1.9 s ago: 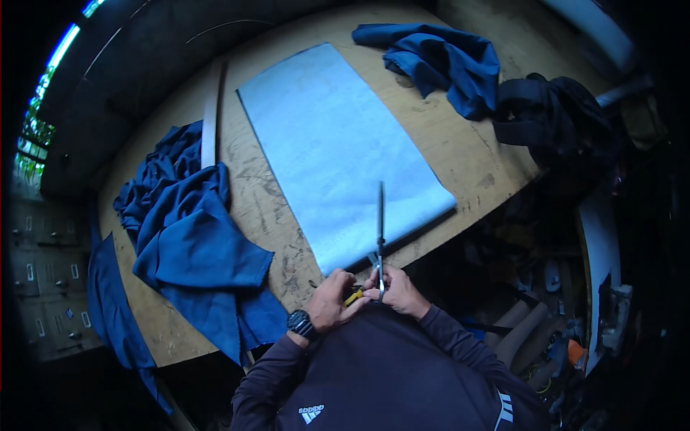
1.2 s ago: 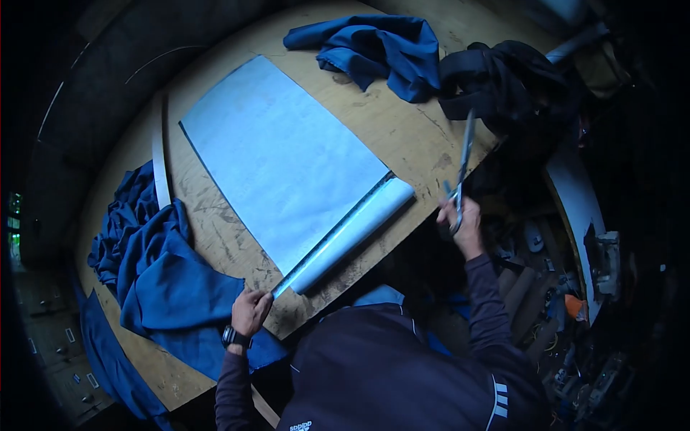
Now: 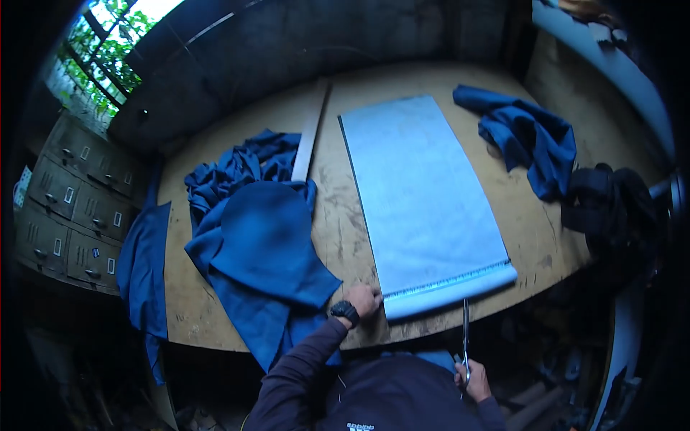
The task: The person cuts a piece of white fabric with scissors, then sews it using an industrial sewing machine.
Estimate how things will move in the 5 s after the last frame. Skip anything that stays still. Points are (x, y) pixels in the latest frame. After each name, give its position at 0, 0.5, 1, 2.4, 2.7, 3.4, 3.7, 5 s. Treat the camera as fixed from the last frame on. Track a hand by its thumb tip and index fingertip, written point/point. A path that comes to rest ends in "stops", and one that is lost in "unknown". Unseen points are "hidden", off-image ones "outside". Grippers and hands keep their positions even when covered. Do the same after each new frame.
large metal scissors: (466, 347) (455, 352) (449, 344) (442, 327) (443, 328) (441, 320) (441, 322) (436, 301)
yellow and black tape measure: (373, 300) (373, 297) (374, 296) (375, 296) (375, 297) (370, 293) (350, 281) (340, 299)
left hand: (379, 297)/(378, 295) (381, 297)/(378, 295) (381, 297)/(378, 295) (380, 297)/(377, 294) (380, 297)/(376, 296) (377, 290)/(374, 290) (357, 277)/(352, 279) (402, 314)/(413, 300)
right hand: (456, 365)/(458, 374) (448, 374)/(456, 382) (443, 367)/(455, 376) (435, 350)/(447, 356) (435, 350)/(446, 359) (435, 343)/(447, 354) (435, 344)/(446, 357) (431, 321)/(443, 337)

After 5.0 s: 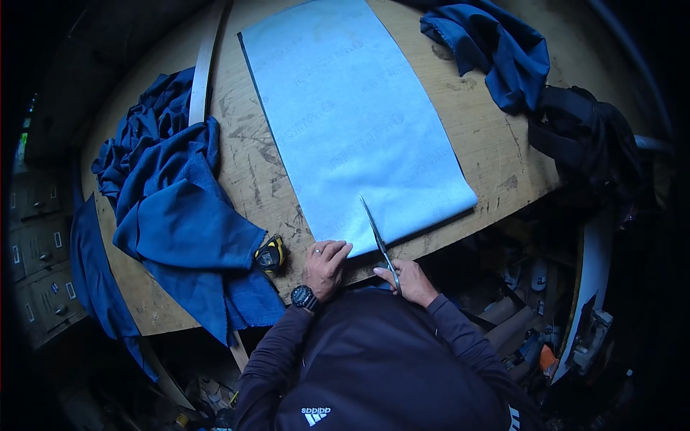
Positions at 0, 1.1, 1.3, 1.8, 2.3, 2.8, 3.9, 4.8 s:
large metal scissors: (379, 241) (370, 216) (367, 209) (364, 201) (361, 194) (356, 184) (338, 143) (304, 68)
wide white fabric sheet: (350, 127) (347, 114) (345, 114) (347, 109) (342, 112) (344, 102) (334, 90) (326, 77)
left hand: (341, 262)/(350, 245) (337, 262)/(348, 247) (338, 263)/(349, 246) (280, 223)/(284, 219) (332, 264)/(339, 252) (351, 241)/(353, 231) (372, 227)/(368, 211) (371, 225)/(371, 200)
right hand: (376, 269)/(394, 283) (364, 242)/(382, 258) (362, 235)/(381, 248) (363, 226)/(375, 244) (354, 218)/(376, 229) (352, 209)/(371, 229) (332, 168)/(360, 183) (297, 84)/(317, 103)

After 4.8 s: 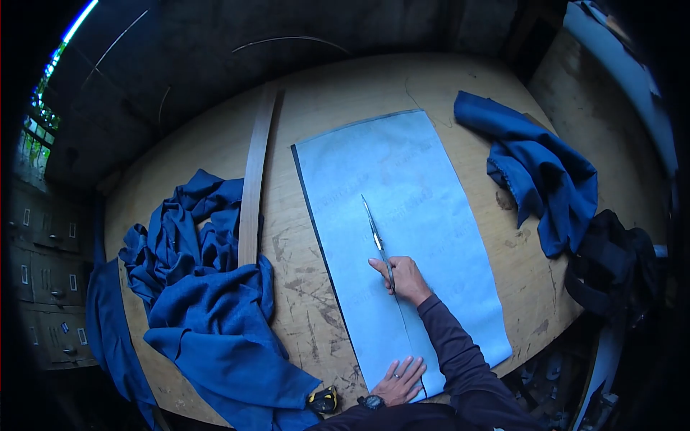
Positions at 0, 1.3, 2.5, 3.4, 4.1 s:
large metal scissors: (377, 237) (344, 162) (337, 148) (374, 198) (533, 313)
wide white fabric sheet: (397, 242) (400, 238) (402, 243) (421, 230) (421, 230)
narrow white fabric strip: hidden hidden (338, 250) (346, 262) (329, 390)
left hand: (421, 387)/(424, 366) (417, 387)/(423, 365) (416, 386)/(423, 365) (417, 387)/(421, 371) outside
right hand: (371, 260)/(389, 281) (336, 171)/(356, 192) (327, 156)/(345, 176) (371, 226)/(386, 240) (506, 347)/(522, 331)

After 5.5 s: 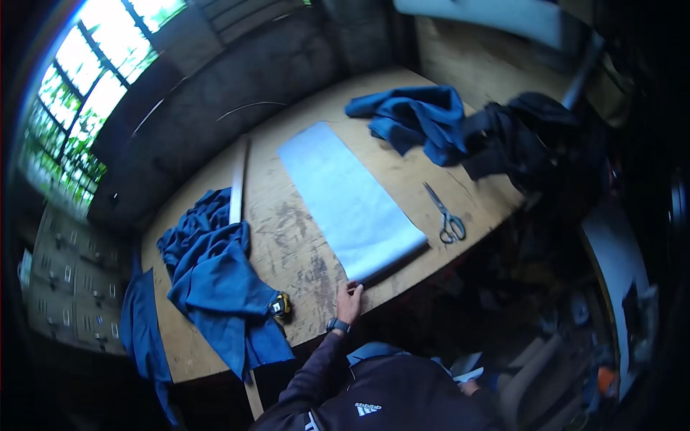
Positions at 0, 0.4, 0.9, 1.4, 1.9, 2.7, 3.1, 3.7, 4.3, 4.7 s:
wide white fabric sheet: (350, 203) (371, 205) (388, 247) (413, 262) (414, 276) (436, 287) (467, 321) (549, 310) (534, 230) (537, 215)
narrow white fabric strip: (468, 376) (503, 274) hidden hidden hidden hidden hidden hidden hidden hidden
left hand: (360, 285)/(355, 282) (377, 273)/(380, 265) (315, 226)/(312, 229) (346, 205)/(349, 193) (359, 210)/(356, 179) (399, 241)/(402, 228) (518, 277)/(519, 275) (634, 274)/(632, 274) (621, 200)/(616, 193) (618, 189)/(612, 183)
right hand: (456, 367)/(456, 362) (531, 250)/(525, 247) (419, 312)/(421, 308) (392, 237)/(397, 235) (365, 219)/(369, 211) (496, 275)/(490, 280) (571, 389)/(564, 392) (627, 377)/(623, 379) (635, 303)/(634, 311) (641, 281)/(642, 280)

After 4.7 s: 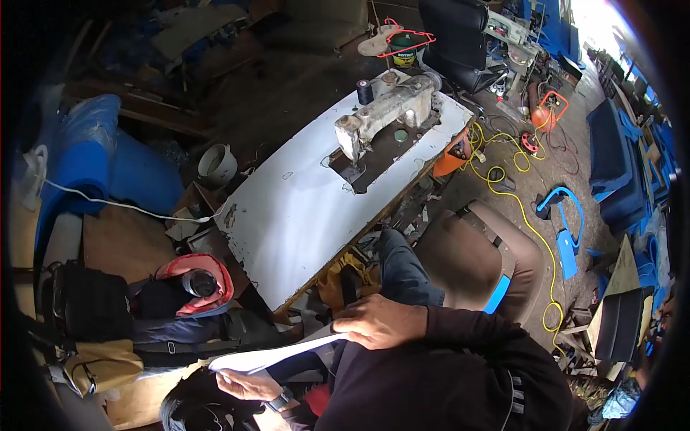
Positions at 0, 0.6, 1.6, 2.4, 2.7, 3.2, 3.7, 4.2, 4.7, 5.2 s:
wide white fabric sheet: (275, 354) (312, 193) (351, 206) (349, 205) (340, 188) (335, 183) stops
left hand: (223, 373)/(217, 369) (303, 151)/(294, 144) (341, 168)/(338, 164) (352, 174)/(348, 166) (342, 164)/(338, 156) (334, 159)/(332, 153) (334, 159)/(332, 152) (343, 158)/(331, 146) stops
right hand: (346, 335)/(343, 329) (365, 215)/(371, 227) (390, 201)/(378, 191) (393, 200)/(382, 192) (383, 184)/(375, 177) (380, 183)/(370, 174) (379, 184)/(369, 174) (424, 101)/(429, 104) (423, 64)/(424, 70) (440, 71)/(437, 73)

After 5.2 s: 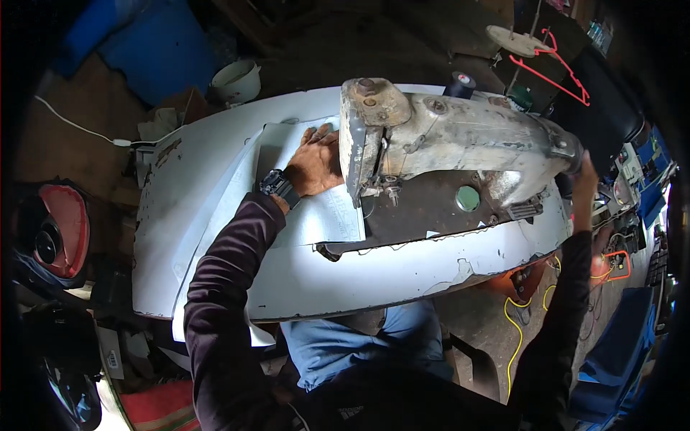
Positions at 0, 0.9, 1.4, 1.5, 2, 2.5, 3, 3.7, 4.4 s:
wide white fabric sheet: (304, 208) (286, 199) (283, 197) (285, 198) (285, 197) (283, 194) (283, 192) (276, 183) (273, 178)
left hand: (346, 179)/(348, 141) (345, 253)/(357, 240) (343, 250)/(355, 238) (344, 250)/(356, 238) (346, 251)/(355, 238) (344, 243)/(354, 233) (342, 239)/(354, 231) (340, 225)/(353, 213) (336, 215)/(350, 207)
right hand: (587, 152)/(576, 151) (426, 252)/(425, 233) (506, 224)/(519, 207) (506, 224)/(519, 207) unknown

